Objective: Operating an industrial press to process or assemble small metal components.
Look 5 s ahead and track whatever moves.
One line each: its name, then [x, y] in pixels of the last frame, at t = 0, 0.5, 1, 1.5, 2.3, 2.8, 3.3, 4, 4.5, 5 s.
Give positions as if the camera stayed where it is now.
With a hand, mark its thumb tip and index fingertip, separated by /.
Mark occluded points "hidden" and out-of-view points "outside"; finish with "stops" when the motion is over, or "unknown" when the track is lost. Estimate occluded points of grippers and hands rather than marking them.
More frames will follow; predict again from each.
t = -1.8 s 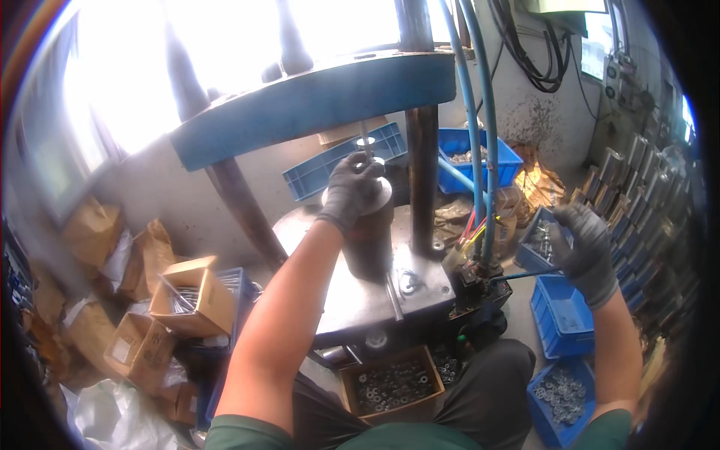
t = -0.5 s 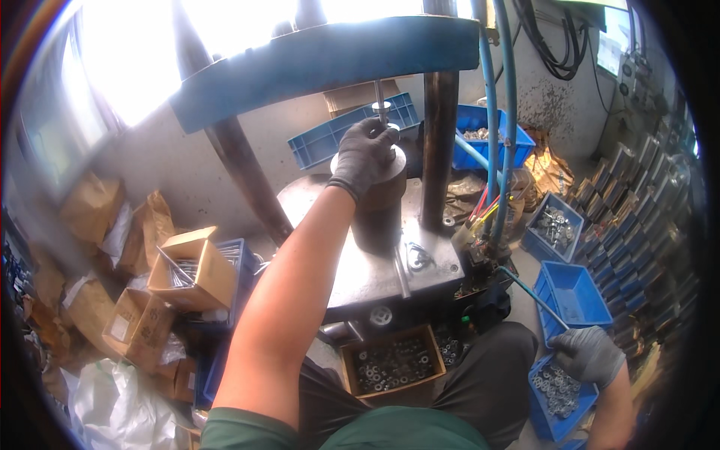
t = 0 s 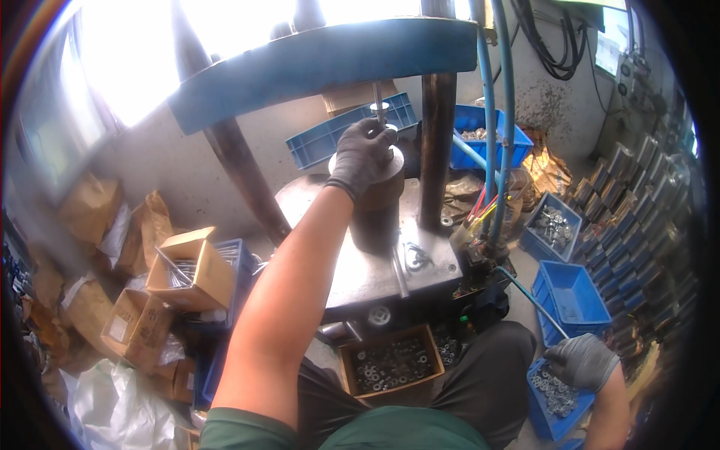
blue press lever with ball knob: [537, 304] [542, 264] [541, 257] [558, 297] [558, 297] [558, 297] [558, 297] [558, 297] [558, 297] [544, 288]
steel rotor shaft assembly: [381, 126] [379, 129] [448, 217] [528, 405] hidden hidden hidden hidden hidden hidden
steel rotor shaft assembly: hidden hidden [289, 280] hidden hidden [289, 250] [332, 273] [344, 272] [350, 274] [354, 134]
small metal washer: hidden hidden hidden hidden hidden [416, 260] [419, 263] [402, 165] [383, 154] hidden
left hand: [395, 130]/[388, 127] [402, 136]/[388, 125] [457, 238]/[451, 199] [506, 391]/[530, 379] [269, 255]/[264, 252] [272, 238]/[284, 244] [361, 266]/[363, 266] [369, 266]/[369, 269] [370, 284]/[361, 269] [377, 146]/[362, 123]
right hand: [557, 367]/[553, 357] [585, 229]/[587, 218] [569, 212]/[577, 191] [521, 398]/[523, 393] [560, 393]/[565, 384] [428, 268]/[427, 257] [428, 272]/[431, 269] [408, 175]/[406, 166] [430, 206]/[430, 191] [568, 321]/[571, 304]

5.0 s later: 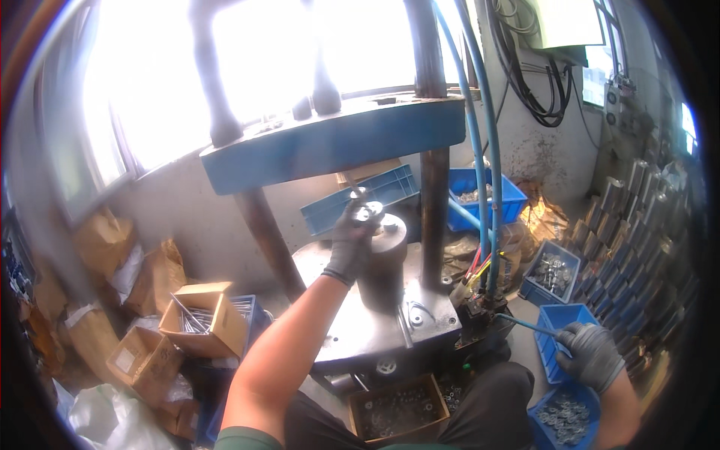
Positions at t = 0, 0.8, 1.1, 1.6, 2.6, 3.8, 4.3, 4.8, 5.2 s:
blue press lever with ball knob: [533, 327] [528, 302] [529, 345] [528, 348] [530, 342] [547, 334] stops
steel rotor shaft assembly: [364, 210] [382, 202] [385, 202] [385, 202] [385, 203] [546, 391] hidden hidden hidden
left hand: [383, 219]/[370, 198] [395, 212]/[387, 195] [396, 210]/[384, 189] [392, 216]/[396, 204] [396, 209]/[389, 201] [503, 391]/[509, 371] [330, 315]/[326, 306] [293, 329]/[291, 318] [307, 316]/[305, 311]
right hand: [558, 353]/[561, 338] [553, 262]/[554, 245] [543, 399]/[543, 391] [544, 403]/[552, 399] [551, 394]/[548, 385] [529, 393]/[540, 374] unknown

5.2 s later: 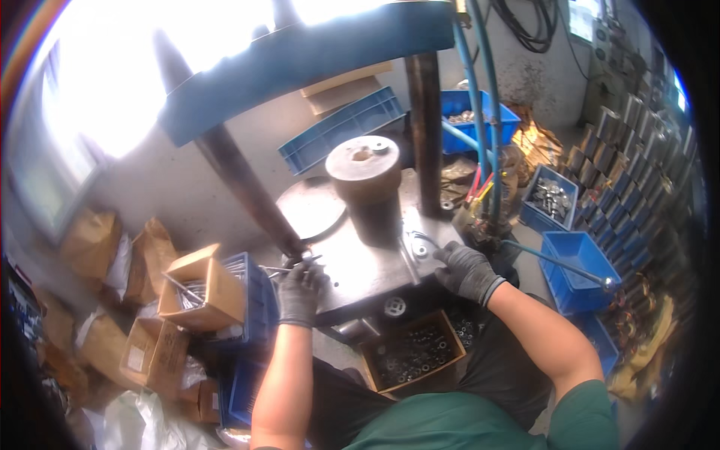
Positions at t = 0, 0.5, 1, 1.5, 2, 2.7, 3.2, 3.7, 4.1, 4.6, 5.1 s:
blue press lever with ball knob: [557, 263] [557, 263] [557, 263] [542, 256] [541, 225] [543, 250] [539, 276] [540, 281] [541, 273] [539, 277] [535, 214]
steel rotor shaft assembly: [302, 270] [366, 267] [371, 272] [350, 189] [366, 125] [368, 126] [372, 127] [369, 123] [367, 123] [368, 126] [359, 127]
small metal washer: [421, 252] [429, 233] [387, 144] [380, 149] hidden hidden hidden hidden hidden hidden hidden
left hand: [301, 264]/[299, 259] [372, 266]/[366, 261] [381, 276]/[370, 274] [367, 200]/[356, 179] [379, 130]/[369, 110] [374, 142]/[371, 128] [377, 137]/[366, 114] [380, 132]/[368, 118] [381, 129]/[373, 119] [382, 132]/[375, 124] [374, 138]/[365, 121]
right hand: [441, 271]/[440, 259] [425, 233]/[428, 230] [388, 147]/[393, 134] [559, 275]/[562, 256] [568, 177]/[569, 169] [576, 257]/[573, 243] [564, 340]/[562, 329] [565, 347]/[564, 340] [571, 331]/[564, 322] [573, 335]/[566, 323] [563, 155]/[563, 141]

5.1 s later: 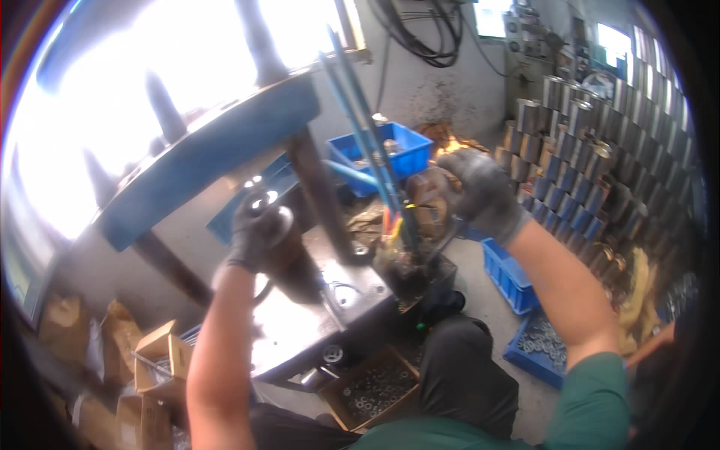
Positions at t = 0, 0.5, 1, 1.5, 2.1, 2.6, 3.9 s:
blue press lever with ball knob: [446, 238] [479, 273] stops
steel rotor shaft assembly: [261, 199] [455, 358] hidden hidden hidden hidden hidden
steel rotor shaft assembly: hidden hidden [265, 308] [242, 335] [237, 348] [238, 344] [192, 302]
left hand: [276, 206]/[266, 192] [423, 340]/[441, 324] [265, 321]/[258, 307] [244, 344]/[244, 344] [251, 332]/[249, 330] [266, 334]/[266, 329] [251, 292]/[247, 276]
right hand: [446, 180]/[444, 166] [467, 360]/[475, 330] [588, 405]/[589, 403] [501, 321]/[501, 313] [364, 371]/[361, 366] [388, 388]/[386, 378] [294, 215]/[287, 213]

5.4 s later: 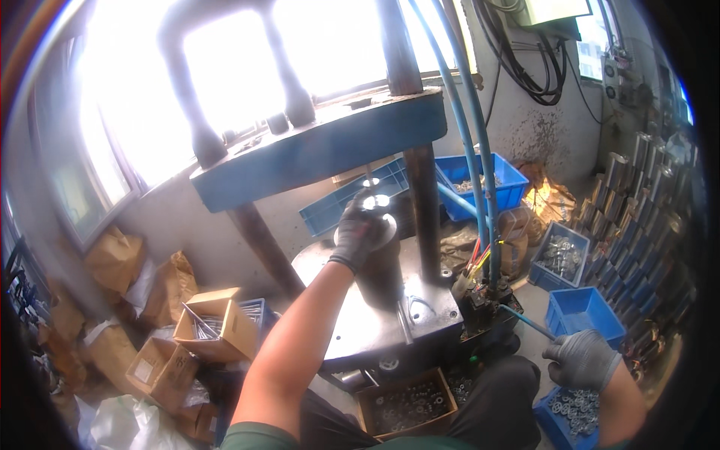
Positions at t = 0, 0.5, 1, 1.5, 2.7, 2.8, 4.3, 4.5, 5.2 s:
blue press lever with ball knob: [529, 322] [532, 336] [532, 332] [533, 335] [531, 323] stops
steel rotor shaft assembly: [375, 201] [374, 200] [374, 201] [374, 201] outside outside hidden hidden hidden
blue plastic bin of steel rods: [247, 419] [247, 419] [247, 419] [247, 419] [247, 419] [247, 419] [247, 419] [247, 419] [268, 430]
left hand: [382, 206]/[389, 197] [380, 215]/[388, 204] [379, 206]/[379, 198] [383, 209]/[379, 200] [505, 402]/[531, 376] [496, 396]/[520, 370] [370, 322]/[363, 315] [369, 324]/[362, 315] [305, 445]/[293, 443]
right hand: [551, 370]/[549, 359] [550, 397]/[552, 391] [549, 385]/[549, 378] [557, 394]/[552, 387] [573, 445]/[568, 448] outside [426, 402]/[429, 396] [418, 411]/[415, 406] [431, 413]/[433, 409]

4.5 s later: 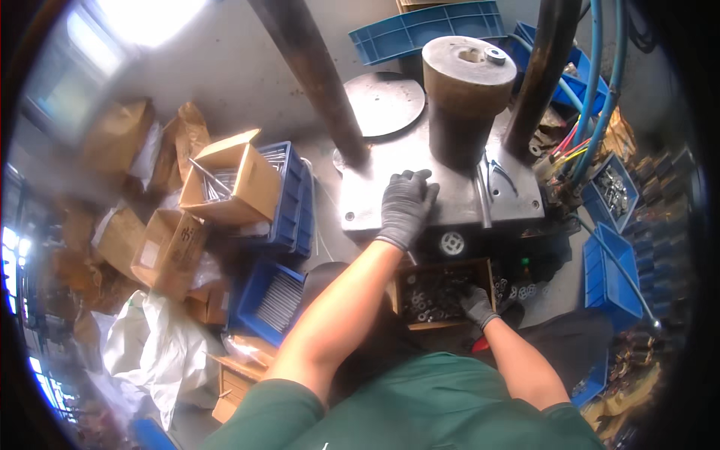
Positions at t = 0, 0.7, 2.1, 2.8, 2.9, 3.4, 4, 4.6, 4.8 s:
blue plastic bin of steel rods: [271, 301] [283, 307] [291, 308] [290, 305] [290, 305] hidden hidden hidden hidden
left hand: [434, 187]/[425, 174] [323, 325]/[309, 321] [315, 349]/[310, 348] [294, 281]/[281, 286] [297, 290]/[282, 289] [299, 310]/[289, 300] [292, 310]/[287, 304] stops
right hand: [449, 302]/[446, 294] [460, 307]/[461, 301] [476, 310]/[476, 301] [451, 316]/[455, 306] [449, 312]/[450, 302] [450, 314]/[453, 306] [450, 313]/[455, 311] stops

